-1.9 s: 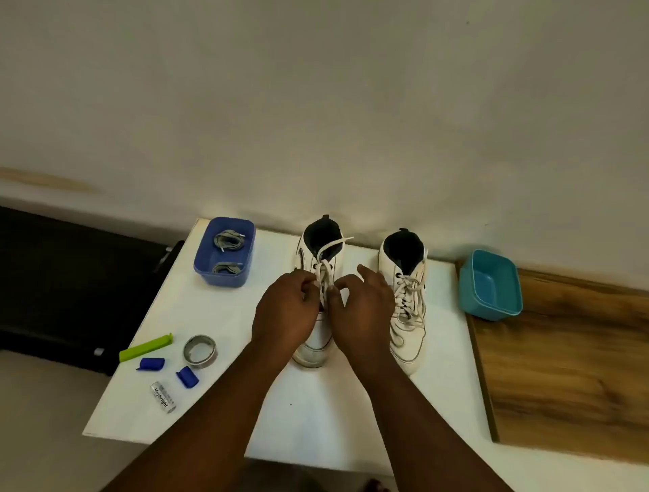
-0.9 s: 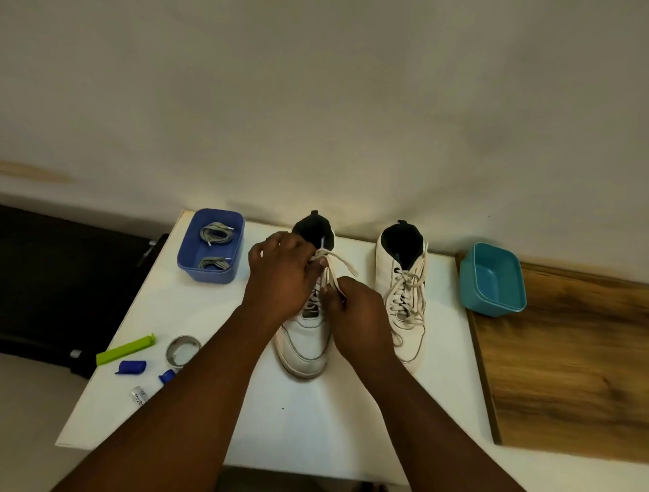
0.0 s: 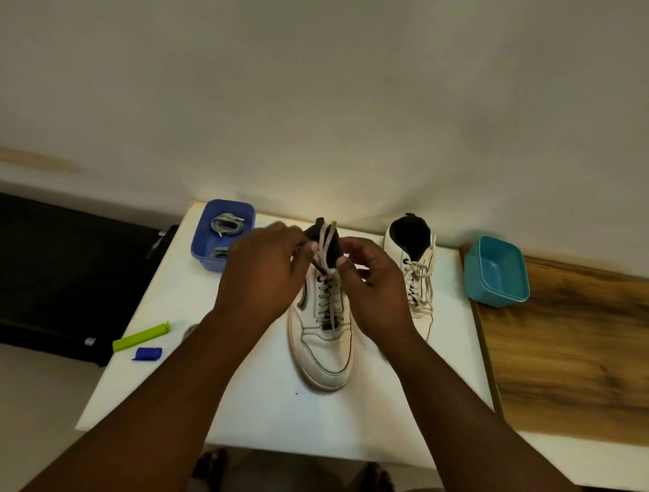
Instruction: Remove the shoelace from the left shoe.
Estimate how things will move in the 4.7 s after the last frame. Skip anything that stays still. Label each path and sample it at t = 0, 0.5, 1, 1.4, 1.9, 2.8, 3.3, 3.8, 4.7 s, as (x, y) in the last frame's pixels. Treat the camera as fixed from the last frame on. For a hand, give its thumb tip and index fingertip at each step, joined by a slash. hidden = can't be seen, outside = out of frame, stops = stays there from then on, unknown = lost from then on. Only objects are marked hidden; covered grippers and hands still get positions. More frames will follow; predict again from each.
white shoelace: (326, 276) (315, 252) (327, 297) (331, 295) (329, 286) (329, 287) (328, 289) (327, 292) (325, 300)
left hand: (310, 234)/(302, 242) (224, 184)/(254, 169) (318, 276)/(317, 263) (328, 260)/(330, 263) (230, 218)/(248, 227) (329, 276)/(320, 266) (261, 214)/(266, 220) (282, 250)/(239, 225) (301, 267)/(319, 264)
right hand: (347, 260)/(343, 240) (319, 255)/(312, 252) (350, 275)/(344, 261) (333, 289)/(330, 274) (419, 224)/(411, 240) (341, 262)/(335, 267) (473, 233)/(469, 243) (380, 260)/(396, 260) (358, 280)/(351, 278)

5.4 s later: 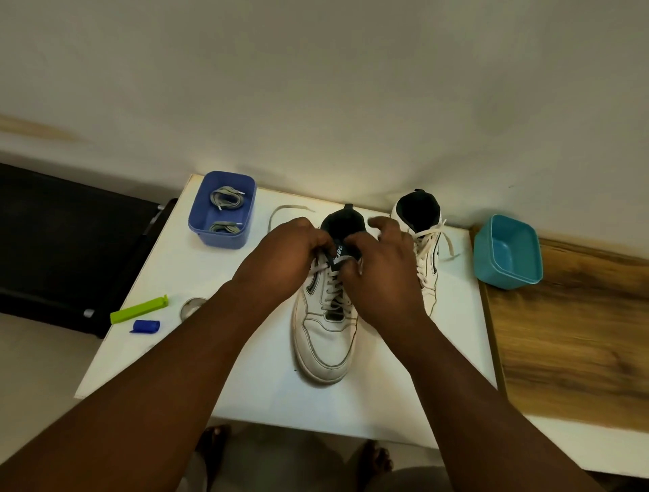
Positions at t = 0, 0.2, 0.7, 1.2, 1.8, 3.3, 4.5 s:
white sneaker: (331, 296) (328, 296) (327, 289) (325, 289) (326, 288) (317, 279) (317, 285)
white shoelace: (334, 284) (332, 284) (332, 279) (331, 278) (332, 278) (322, 270) (325, 275)
left hand: (315, 250)/(334, 249) (311, 249)/(333, 247) (309, 245)/(328, 241) (312, 246)/(329, 240) (313, 245)/(330, 240) (306, 227)/(316, 228) (324, 251)/(326, 229)
right hand: (349, 260)/(346, 252) (356, 251)/(352, 250) (344, 253)/(340, 250) (349, 248)/(345, 244) (351, 246)/(347, 246) (364, 253)/(346, 252) (360, 255)/(343, 252)

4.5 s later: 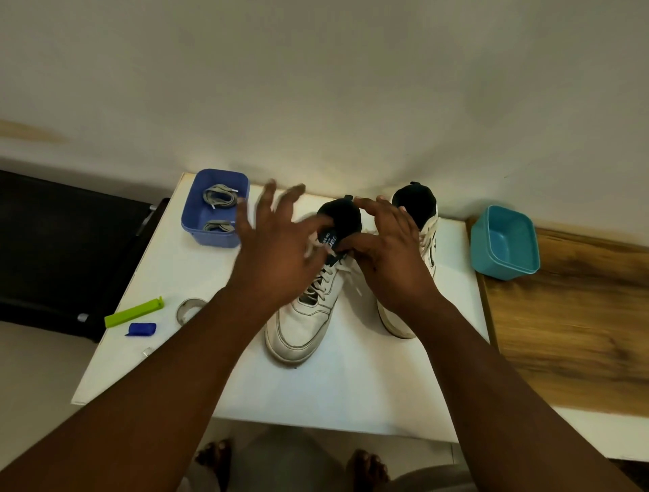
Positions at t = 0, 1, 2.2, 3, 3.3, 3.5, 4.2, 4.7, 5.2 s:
white shoelace: (322, 272) (317, 279) (335, 265) (324, 275) (329, 272) (336, 266) (334, 268) (337, 271) (344, 272)
left hand: (321, 247)/(322, 224) (318, 232)/(298, 242) (311, 230)/(299, 237) (314, 234)/(305, 237) (314, 235)/(302, 245) (315, 235)/(303, 246) (316, 234)/(304, 247) (315, 234)/(303, 247) (336, 255)/(328, 252)
right hand: (357, 251)/(340, 248) (334, 263)/(330, 261) (386, 234)/(379, 233) (344, 249)/(341, 236) (364, 238)/(358, 237) (395, 233)/(393, 225) (380, 233)/(377, 226) (386, 226)/(382, 224) (399, 215)/(387, 249)

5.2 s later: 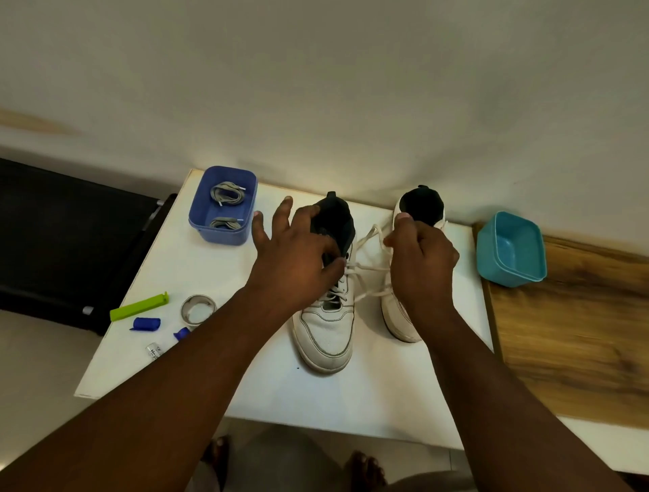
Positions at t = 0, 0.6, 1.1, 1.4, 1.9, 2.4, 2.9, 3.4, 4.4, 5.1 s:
white sneaker: (326, 285) (314, 286) (308, 281) stops
white shoelace: (350, 274) (332, 282) (321, 278) (319, 278) (320, 278) (322, 277) (322, 278) (321, 277) (312, 282) (304, 284)
left hand: (343, 257)/(335, 253) (325, 257)/(325, 249) (314, 242)/(318, 237) (309, 238)/(308, 237) (309, 236)/(310, 231) (318, 249)/(318, 245) (317, 244)/(315, 239) (324, 250)/(321, 243) (318, 231)/(296, 230) (304, 228)/(289, 249)
right hand: (408, 218)/(394, 252) (359, 257)/(342, 252) (344, 247)/(336, 245) (338, 246)/(337, 250) (341, 245)/(337, 247) (343, 244)/(336, 244) (346, 241)/(338, 247) (345, 242)/(337, 246) (340, 262)/(326, 253) (314, 270)/(312, 264)

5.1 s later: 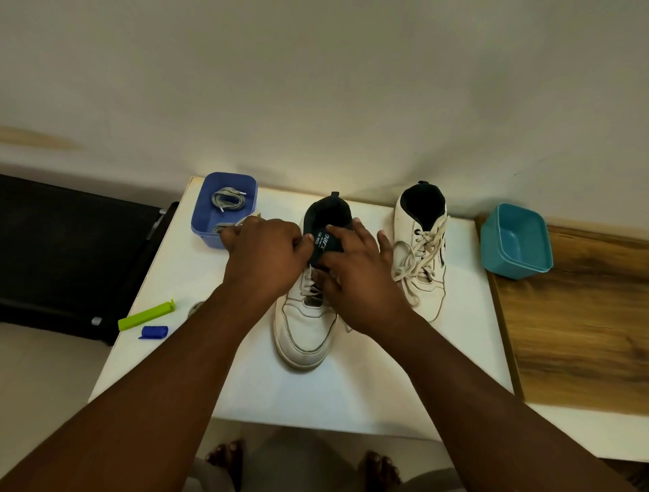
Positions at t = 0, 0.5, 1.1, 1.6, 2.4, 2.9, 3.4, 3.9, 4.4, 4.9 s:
white shoelace: (308, 285) (320, 276) (321, 276) (331, 273) (335, 273) (335, 271) (326, 277) (341, 270) (338, 276) (333, 278)
left hand: (305, 230)/(291, 251) (309, 230)/(294, 252) (312, 231)/(296, 252) (312, 231)/(297, 253) (312, 231)/(296, 252) (313, 229)/(296, 253) (313, 230)/(298, 252) (309, 228)/(294, 252) (336, 265)/(329, 256) (321, 258)/(321, 247)
right hand: (317, 271)/(315, 265) (334, 268)/(324, 254) (336, 266)/(328, 255) (350, 259)/(345, 240) (374, 244)/(367, 242) (367, 241)/(362, 240) (345, 257)/(342, 254) (413, 238)/(411, 233) (360, 254)/(344, 240) (356, 257)/(343, 252)

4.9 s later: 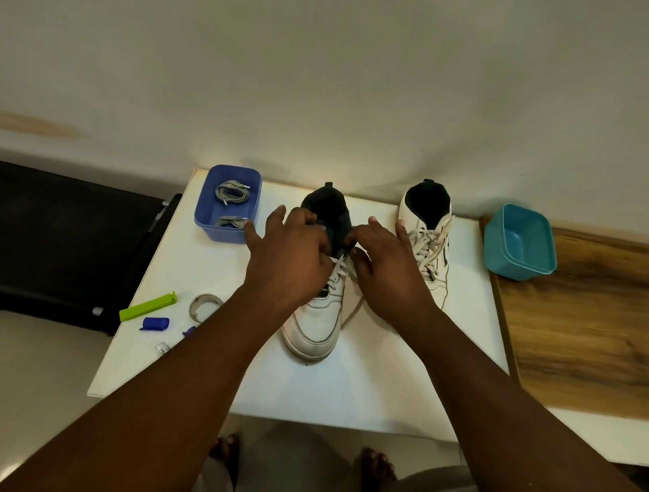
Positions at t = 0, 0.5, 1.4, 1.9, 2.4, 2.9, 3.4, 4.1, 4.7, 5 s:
white shoelace: (336, 274) (330, 271) (324, 272) (325, 273) (323, 268) (311, 273) (313, 279) (329, 272) (322, 281) (341, 280)
left hand: (325, 254)/(324, 243) (319, 243)/(323, 232) (298, 222)/(305, 195) (314, 232)/(319, 225) (298, 225)/(308, 207) (279, 199)/(280, 197) (290, 244)/(287, 210) (307, 237)/(296, 236) (322, 241)/(311, 231) (340, 266)/(335, 261)
right hand: (360, 254)/(346, 249) (359, 254)/(345, 250) (363, 254)/(344, 251) (361, 256)/(345, 248) (360, 259)/(346, 249) (353, 259)/(343, 245) (340, 264)/(330, 252) (358, 262)/(349, 257) (335, 274)/(334, 264) (373, 253)/(348, 236)

